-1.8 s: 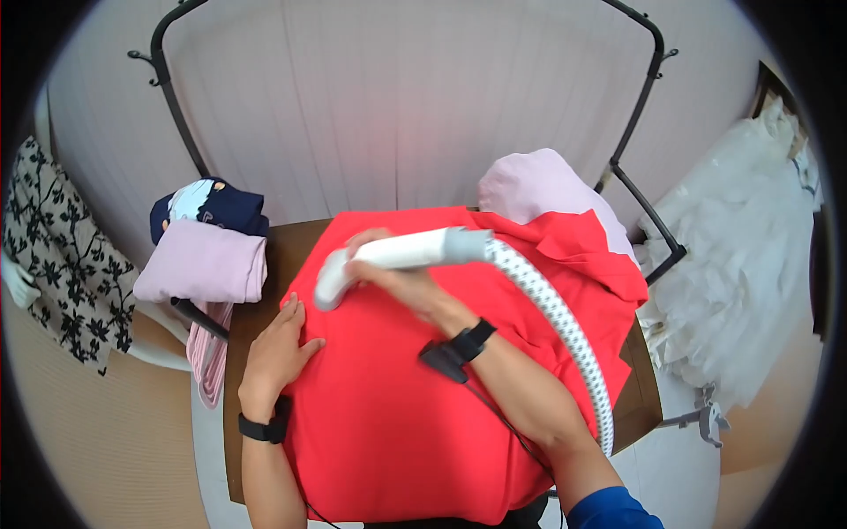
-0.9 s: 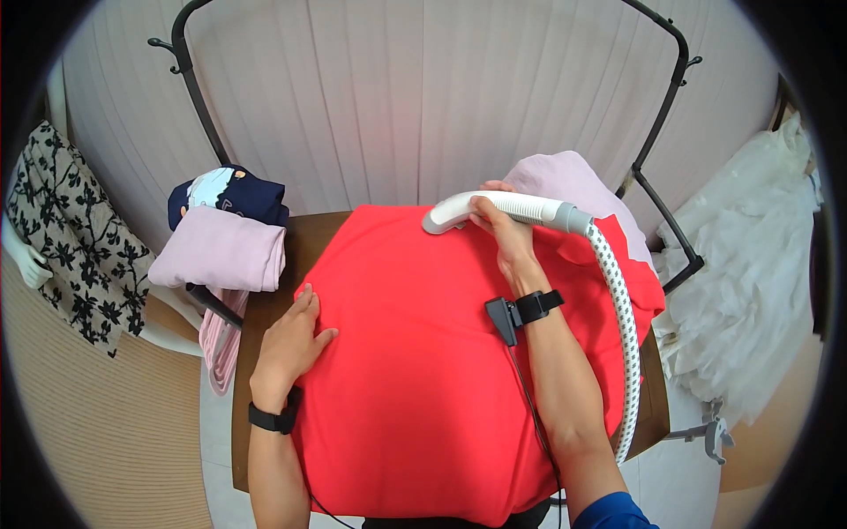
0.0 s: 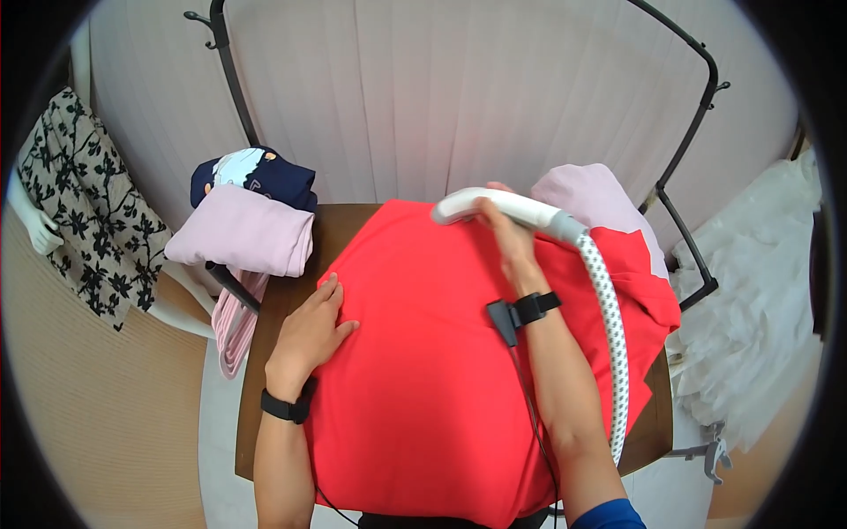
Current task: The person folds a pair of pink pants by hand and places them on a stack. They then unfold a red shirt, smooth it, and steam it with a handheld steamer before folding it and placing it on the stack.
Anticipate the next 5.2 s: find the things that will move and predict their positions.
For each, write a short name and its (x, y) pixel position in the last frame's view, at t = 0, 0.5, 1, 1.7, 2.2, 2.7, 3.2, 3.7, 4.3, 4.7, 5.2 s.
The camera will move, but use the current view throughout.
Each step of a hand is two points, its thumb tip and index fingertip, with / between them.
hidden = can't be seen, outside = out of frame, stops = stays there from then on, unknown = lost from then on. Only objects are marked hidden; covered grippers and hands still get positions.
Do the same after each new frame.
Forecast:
white handheld steamer: (503, 204) (477, 200) (446, 213) (489, 187) (443, 254) (461, 257) (545, 227) (449, 297) (556, 233) (516, 245) (489, 276)
left hand: (351, 326)/(337, 285) (352, 326)/(339, 286) (353, 328)/(341, 287) (347, 323)/(323, 294) (351, 336)/(324, 297) (351, 345)/(324, 301) (349, 347)/(322, 294) (342, 360)/(321, 289) stops
right hand: (479, 202)/(484, 187) (451, 200)/(468, 183) (419, 213)/(433, 198) (463, 183)/(476, 173) (407, 260)/(421, 246) (440, 262)/(451, 247) (527, 224)/(536, 213) (413, 310)/(424, 289) (535, 235)/(537, 228) (491, 253)/(498, 240) (461, 293)/(467, 274)

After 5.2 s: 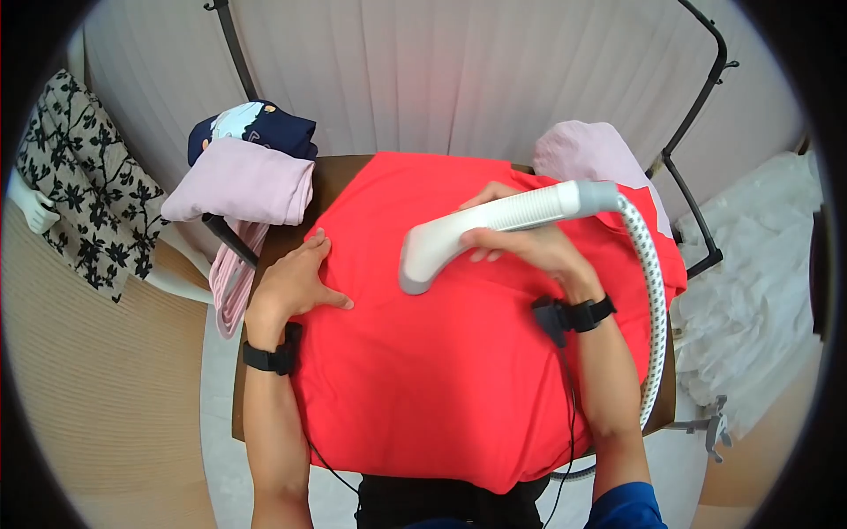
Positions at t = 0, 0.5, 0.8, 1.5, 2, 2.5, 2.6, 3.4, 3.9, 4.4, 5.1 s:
white handheld steamer: (495, 218) (564, 193) (474, 219) (383, 222) (544, 258) (546, 264) (513, 258) (510, 256) (559, 269) (395, 249) (559, 290)
left hand: (341, 309)/(321, 241) (334, 261)/(321, 241) (319, 261)/(320, 250) (306, 286)/(314, 251) (304, 275)/(315, 250) (319, 283)/(316, 250) stops
right hand: (466, 235)/(471, 217) (546, 198)/(549, 190) (454, 230)/(461, 207) (354, 243)/(355, 221) (522, 272)/(513, 248) (525, 278)/(517, 245) (492, 268)/(487, 239) (483, 274)/(476, 250) (537, 276)/(533, 252) (350, 267)/(355, 247) (532, 303)/(527, 278)

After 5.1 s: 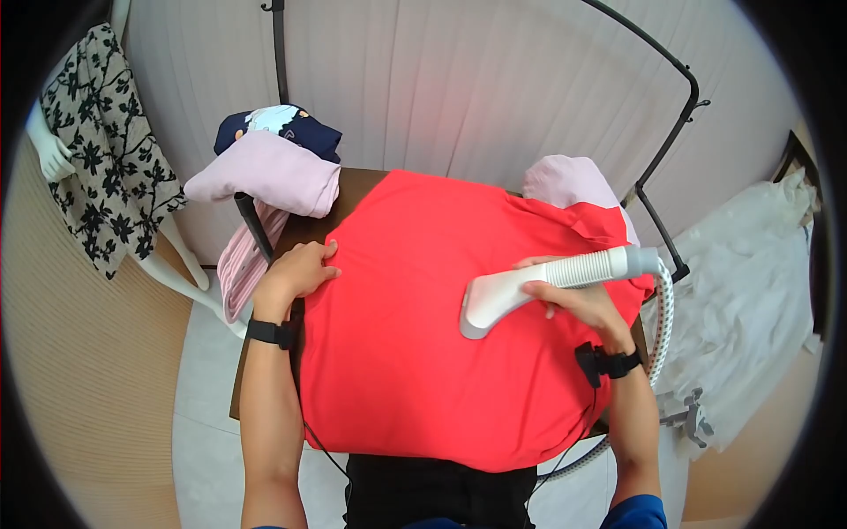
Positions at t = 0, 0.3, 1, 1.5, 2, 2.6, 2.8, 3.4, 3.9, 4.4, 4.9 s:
white handheld steamer: (548, 276) (554, 276) (444, 251) (553, 290) (508, 270) (473, 276) (529, 298) (534, 299) (422, 272) (529, 332) (578, 299)
right hand: (528, 285)/(522, 269) (531, 288)/(526, 271) (406, 272)/(403, 254) (530, 304)/(525, 286) (478, 284)/(474, 266) (425, 305)/(418, 287) (493, 317)/(485, 300) (503, 318)/(498, 290) (376, 302)/(374, 283) (498, 353)/(489, 324) (574, 304)/(567, 281)

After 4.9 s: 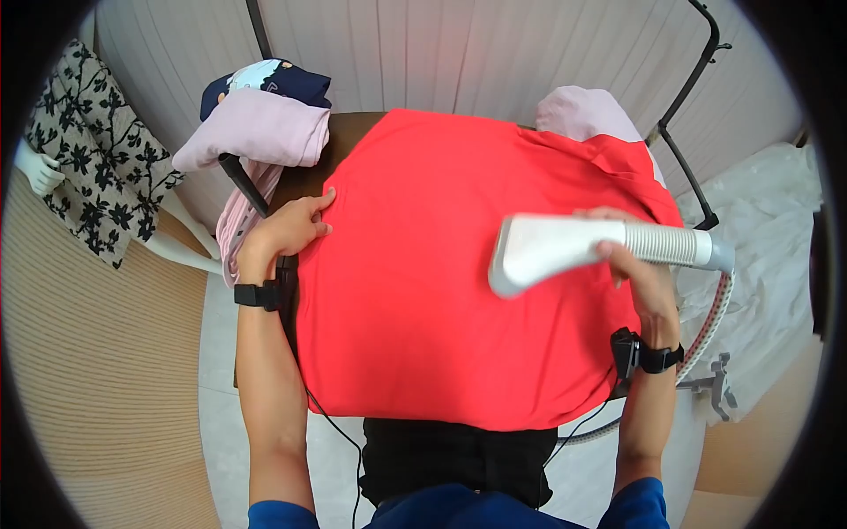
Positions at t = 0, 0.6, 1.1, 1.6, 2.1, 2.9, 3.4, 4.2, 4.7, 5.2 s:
red shirt: (466, 264) (466, 264) (481, 258) (488, 247) (477, 262) stops
white handheld steamer: (603, 241) (628, 199) (636, 201) (649, 187) (596, 195) (440, 208) (571, 244) (478, 219) (499, 264) (618, 307)
left hand: (326, 232)/(334, 191) (399, 220)/(406, 182) (538, 319)/(537, 249) (560, 269)/(548, 208) (397, 234)/(395, 204) (338, 227)/(365, 208) (331, 236)/(362, 208) (340, 229)/(359, 212) (338, 240)/(360, 209) (340, 241)/(358, 212)
right hand: (600, 247)/(590, 219) (644, 195)/(631, 180) (651, 198)/(636, 181) (670, 187)/(649, 164) (603, 187)/(591, 169) (402, 225)/(403, 201) (550, 257)/(543, 230) (450, 233)/(446, 207) (459, 292)/(450, 258) (601, 326)/(594, 290)

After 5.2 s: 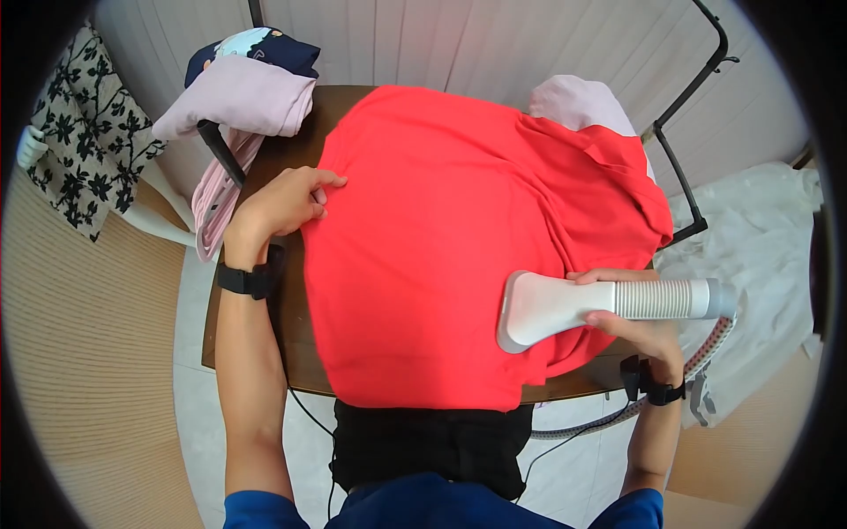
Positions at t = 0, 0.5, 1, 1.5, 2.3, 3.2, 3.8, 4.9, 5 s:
white handheld steamer: (603, 300) (511, 235) (418, 241) (570, 320) (617, 316) (612, 315) (593, 311) (585, 318) (592, 321)
left hand: (316, 215)/(337, 185) (317, 212)/(338, 184) (316, 209)/(338, 183) (316, 212)/(340, 182) (443, 302)/(457, 226) unknown
right hand: (586, 319)/(580, 281) (487, 248)/(480, 219) (365, 272)/(358, 239) (544, 345)/(534, 304) (622, 322)/(623, 295) (638, 329)/(633, 303) (610, 324)/(607, 286) (551, 332)/(548, 294) (564, 338)/(561, 300)

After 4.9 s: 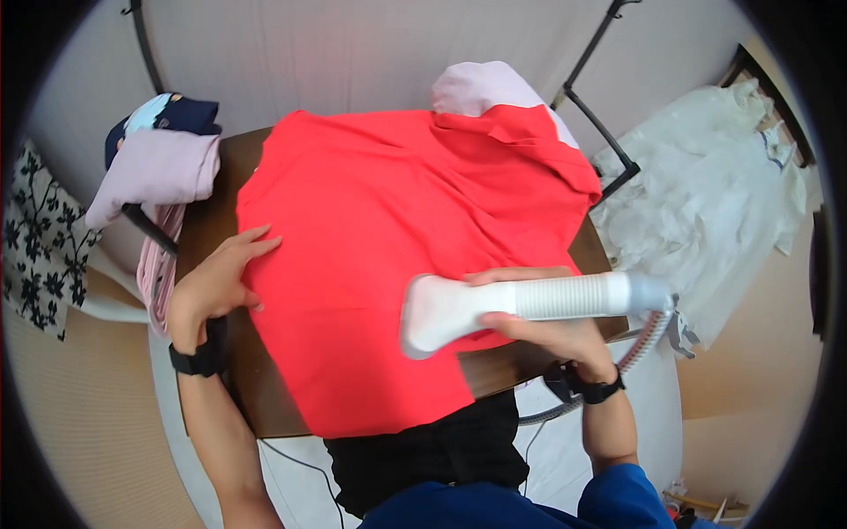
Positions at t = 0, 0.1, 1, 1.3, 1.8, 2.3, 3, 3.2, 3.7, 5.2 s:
red shirt: (408, 251) (408, 251) (408, 251) (408, 251) (393, 256) (393, 264) (389, 267) (359, 268) (362, 279) (323, 270)
white handheld steamer: (519, 302) (527, 303) (426, 364) (531, 384) (562, 322) (564, 293) stops
left hand: (252, 311)/(278, 241) (253, 308)/(279, 240) (253, 299)/(273, 239) (254, 304)/(275, 238) (241, 372)/(248, 303) (228, 298)/(226, 269) (287, 272)/(259, 225) (270, 301)/(233, 253) (368, 275)/(351, 213) (358, 227)/(331, 176)
right hand: (487, 325)/(475, 288) (503, 326)/(491, 290) (400, 396)/(378, 354) (520, 409)/(509, 369) (583, 340)/(575, 302) (598, 299)/(575, 276) (596, 300)/(573, 279) (594, 302)/(572, 278) (597, 299)/(575, 278) (602, 298)/(576, 277)

